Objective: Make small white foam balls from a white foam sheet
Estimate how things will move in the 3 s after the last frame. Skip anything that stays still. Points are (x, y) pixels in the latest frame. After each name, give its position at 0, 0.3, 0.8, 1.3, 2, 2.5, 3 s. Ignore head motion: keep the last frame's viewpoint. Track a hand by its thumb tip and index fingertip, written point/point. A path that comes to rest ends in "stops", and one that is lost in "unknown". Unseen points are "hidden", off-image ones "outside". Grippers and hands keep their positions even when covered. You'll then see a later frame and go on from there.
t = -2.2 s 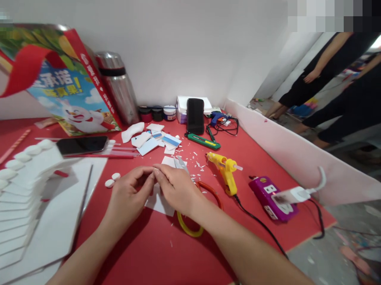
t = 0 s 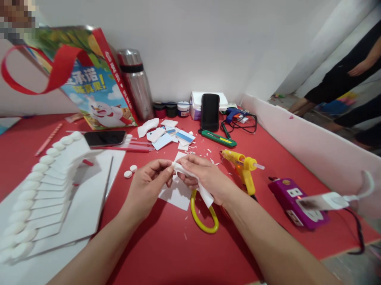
small white piece of sandpaper: (196, 184) (200, 189) (198, 195) (194, 198) (195, 187) (192, 194) (195, 194)
right hand: (179, 159)/(182, 167) (174, 165)/(183, 169) (177, 169)/(183, 172) (175, 166)/(179, 170) (173, 167)/(180, 169) (175, 168)/(178, 173) (178, 167)/(181, 173)

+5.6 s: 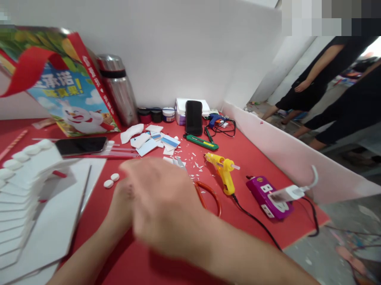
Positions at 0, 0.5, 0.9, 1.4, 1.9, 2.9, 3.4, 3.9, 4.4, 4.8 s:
right hand: (133, 188)/(119, 188) (158, 170)/(153, 175) (158, 171)/(160, 182) (158, 171)/(160, 182) (158, 173)/(161, 183) (160, 171)/(165, 180) (157, 174)/(162, 184) (160, 173)/(164, 182) stops

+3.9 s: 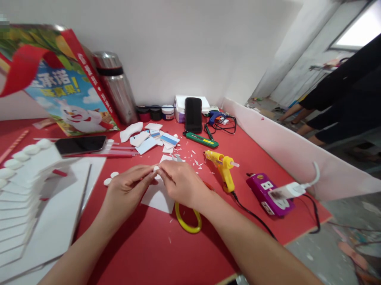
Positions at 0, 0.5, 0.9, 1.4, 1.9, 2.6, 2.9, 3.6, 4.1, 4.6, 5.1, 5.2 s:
small white piece of sandpaper: hidden hidden hidden (169, 174) (161, 168) (161, 173) (161, 176) (161, 171) (161, 167) hidden hidden hidden
right hand: (158, 171)/(163, 180) (157, 170)/(162, 179) (158, 170)/(164, 178) (164, 157)/(155, 171) (158, 169)/(155, 179) (161, 167)/(168, 182) (161, 169)/(164, 181) (159, 169)/(163, 180) (159, 167)/(155, 173) (157, 168)/(160, 182) (158, 167)/(160, 182) (160, 166)/(160, 180)

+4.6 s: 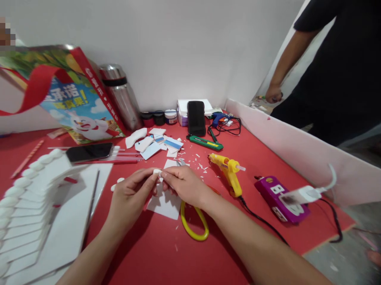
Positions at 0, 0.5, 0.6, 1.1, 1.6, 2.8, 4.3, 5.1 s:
small white piece of sandpaper: hidden hidden hidden hidden (170, 173) (167, 173) (163, 169) hidden

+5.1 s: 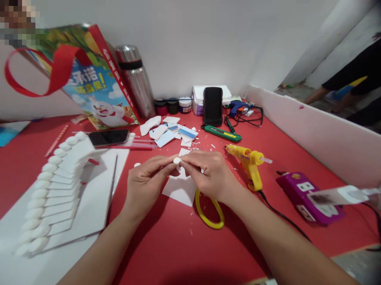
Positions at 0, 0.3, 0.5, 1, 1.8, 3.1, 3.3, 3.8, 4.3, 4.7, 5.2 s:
small white foam ball: (177, 161) (175, 159) (175, 158) (178, 159) (176, 161) (175, 163) (175, 162) (176, 165) (182, 170) (180, 168) (182, 172)
left hand: (175, 167)/(180, 158) (175, 166)/(179, 161) (175, 166)/(177, 159) (175, 168)/(183, 160) (180, 165)/(180, 161) (180, 166)/(176, 163) (179, 166)/(177, 162) (180, 165)/(179, 166) (185, 172)/(183, 171) (185, 172)/(184, 171) (185, 175)/(188, 172)

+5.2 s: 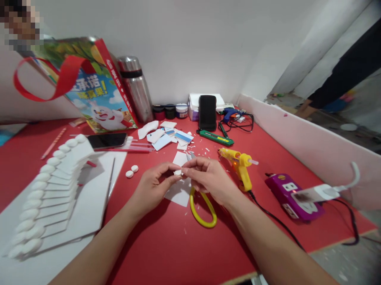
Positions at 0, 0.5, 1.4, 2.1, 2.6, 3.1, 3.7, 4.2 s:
small white foam ball: (177, 173) (178, 172) (178, 171) (172, 165) (171, 166) (180, 174) (177, 170) (180, 174)
left hand: (180, 176)/(183, 173) (180, 176)/(181, 174) (180, 175)/(180, 173) (175, 168)/(176, 167) (174, 168)/(174, 167) (180, 177)/(183, 173) (177, 174)/(183, 169) (176, 177)/(188, 171)
right hand: (181, 169)/(185, 170) (191, 178)/(193, 186) (302, 183)/(297, 206) (204, 190)/(208, 183) (198, 179)/(204, 177) (189, 173)/(185, 168) (193, 173)/(192, 175) (183, 174)/(191, 173)

